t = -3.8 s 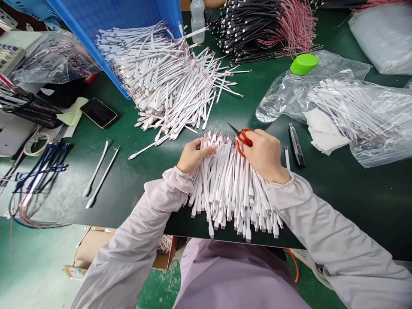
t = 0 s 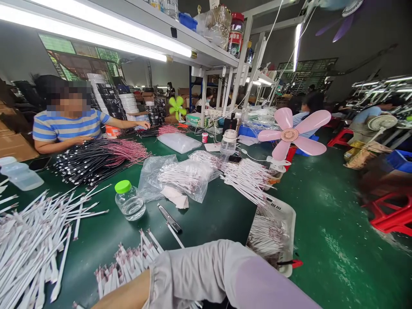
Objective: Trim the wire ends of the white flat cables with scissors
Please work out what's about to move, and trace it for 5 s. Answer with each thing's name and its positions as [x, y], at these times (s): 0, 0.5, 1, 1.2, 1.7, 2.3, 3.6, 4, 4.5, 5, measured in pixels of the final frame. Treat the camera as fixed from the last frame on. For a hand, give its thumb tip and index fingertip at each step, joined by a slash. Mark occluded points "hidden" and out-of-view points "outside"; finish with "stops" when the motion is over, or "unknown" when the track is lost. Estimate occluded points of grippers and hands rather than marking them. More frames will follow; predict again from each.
orange-handled scissors: hidden hidden outside [96, 295] [98, 289] [97, 291] [94, 297] [95, 293] [97, 281] [109, 292]

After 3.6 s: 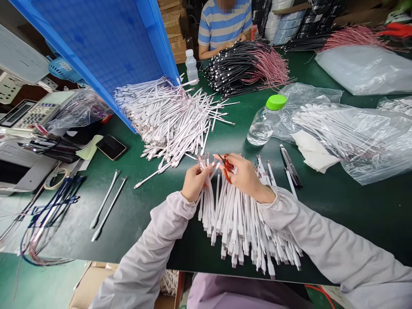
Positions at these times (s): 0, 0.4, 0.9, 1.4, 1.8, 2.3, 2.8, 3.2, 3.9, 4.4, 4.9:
orange-handled scissors: [226, 167] [227, 165] [232, 160] [237, 172] [235, 173] [234, 173] [233, 160] [229, 164] stops
left hand: [216, 165]/[213, 169] [215, 165]/[213, 169] [216, 165]/[214, 168] [214, 162]/[214, 164] [213, 162]/[211, 165] [213, 162]/[212, 164] [219, 170]/[217, 171] [220, 171]/[217, 173] [216, 168]/[214, 173] [215, 166]/[214, 173] [217, 167]/[212, 178]
right hand: [224, 166]/[215, 161] [225, 165]/[218, 164] [219, 163]/[224, 163] [228, 181]/[237, 184] [226, 182]/[235, 185] [229, 179]/[236, 184] [224, 162]/[217, 155] [224, 164]/[217, 161] [222, 166]/[214, 163] [221, 165]/[216, 165] [222, 164]/[219, 165]

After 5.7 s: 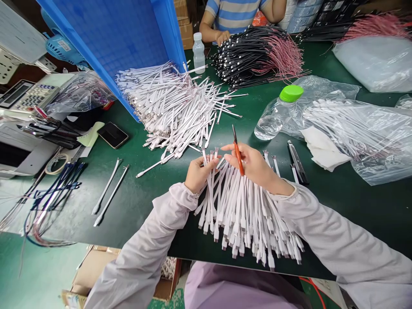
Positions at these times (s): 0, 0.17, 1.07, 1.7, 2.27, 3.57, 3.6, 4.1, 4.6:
orange-handled scissors: [238, 153] [229, 166] [229, 167] [229, 167] [229, 167] [233, 157] stops
left hand: [220, 158]/[220, 158] [218, 158]/[217, 152] [217, 158]/[215, 150] [216, 158]/[215, 150] [217, 158]/[215, 151] [222, 162]/[217, 162] stops
right hand: [224, 157]/[223, 155] [217, 168]/[221, 178] [215, 172]/[220, 181] [214, 171]/[220, 180] [214, 171]/[220, 179] [231, 160]/[222, 158] [231, 160]/[223, 156] [231, 160]/[223, 156] [227, 158]/[223, 156]

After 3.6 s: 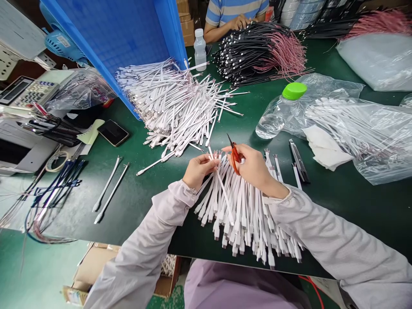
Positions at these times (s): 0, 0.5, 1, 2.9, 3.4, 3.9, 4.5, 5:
orange-handled scissors: [234, 155] [234, 156] [235, 157] [241, 163] [244, 161] [245, 163] stops
small bunch of white flat cables: [211, 191] [211, 191] [212, 190] [220, 196] [214, 192] stops
left hand: [223, 160]/[217, 161] [224, 160]/[220, 160] [223, 156]/[218, 159] [229, 160]/[228, 164] [227, 158]/[223, 160] stops
right hand: [232, 158]/[224, 155] [232, 158]/[224, 155] [228, 156]/[224, 154] [234, 161]/[234, 162] [247, 162]/[241, 160] [245, 162]/[245, 164] [248, 165]/[248, 169] [249, 163]/[247, 167]

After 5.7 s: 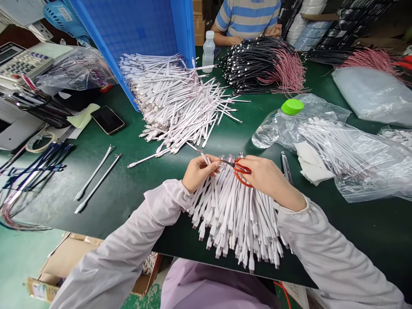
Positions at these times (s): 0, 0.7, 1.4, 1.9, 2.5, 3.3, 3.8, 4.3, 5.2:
orange-handled scissors: [239, 169] [242, 163] [234, 167] [239, 169] [230, 179] [227, 180] [229, 178] [229, 176] [234, 167]
right hand: [242, 168]/[239, 172] [236, 161]/[233, 163] [230, 166]/[226, 166] [223, 172]/[222, 177] [216, 179]/[216, 188] [214, 180]/[217, 191] [215, 180]/[224, 191] [217, 176]/[218, 185] [228, 169]/[221, 163]

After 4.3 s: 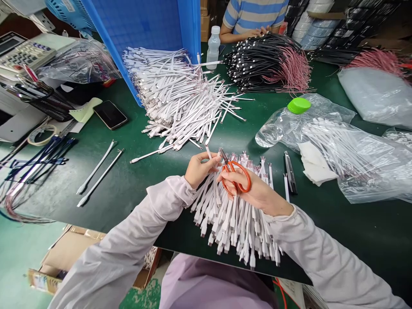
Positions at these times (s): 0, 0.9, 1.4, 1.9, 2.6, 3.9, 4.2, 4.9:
orange-handled scissors: [233, 173] [238, 164] [233, 167] [243, 161] [240, 161] [229, 176] [229, 176] [233, 171]
left hand: [225, 157]/[222, 159] [224, 163]/[221, 163] [224, 163]/[221, 162] [224, 160]/[227, 168] [228, 162]/[229, 157] [222, 156]/[223, 152] [222, 156]/[222, 152] [223, 157]/[221, 156]
right hand: [221, 173]/[222, 182] [232, 167]/[225, 160] [232, 169]/[226, 165] [236, 160]/[230, 148] [234, 160]/[226, 150] [218, 179]/[222, 190] [217, 180]/[221, 189] [223, 175]/[226, 182]

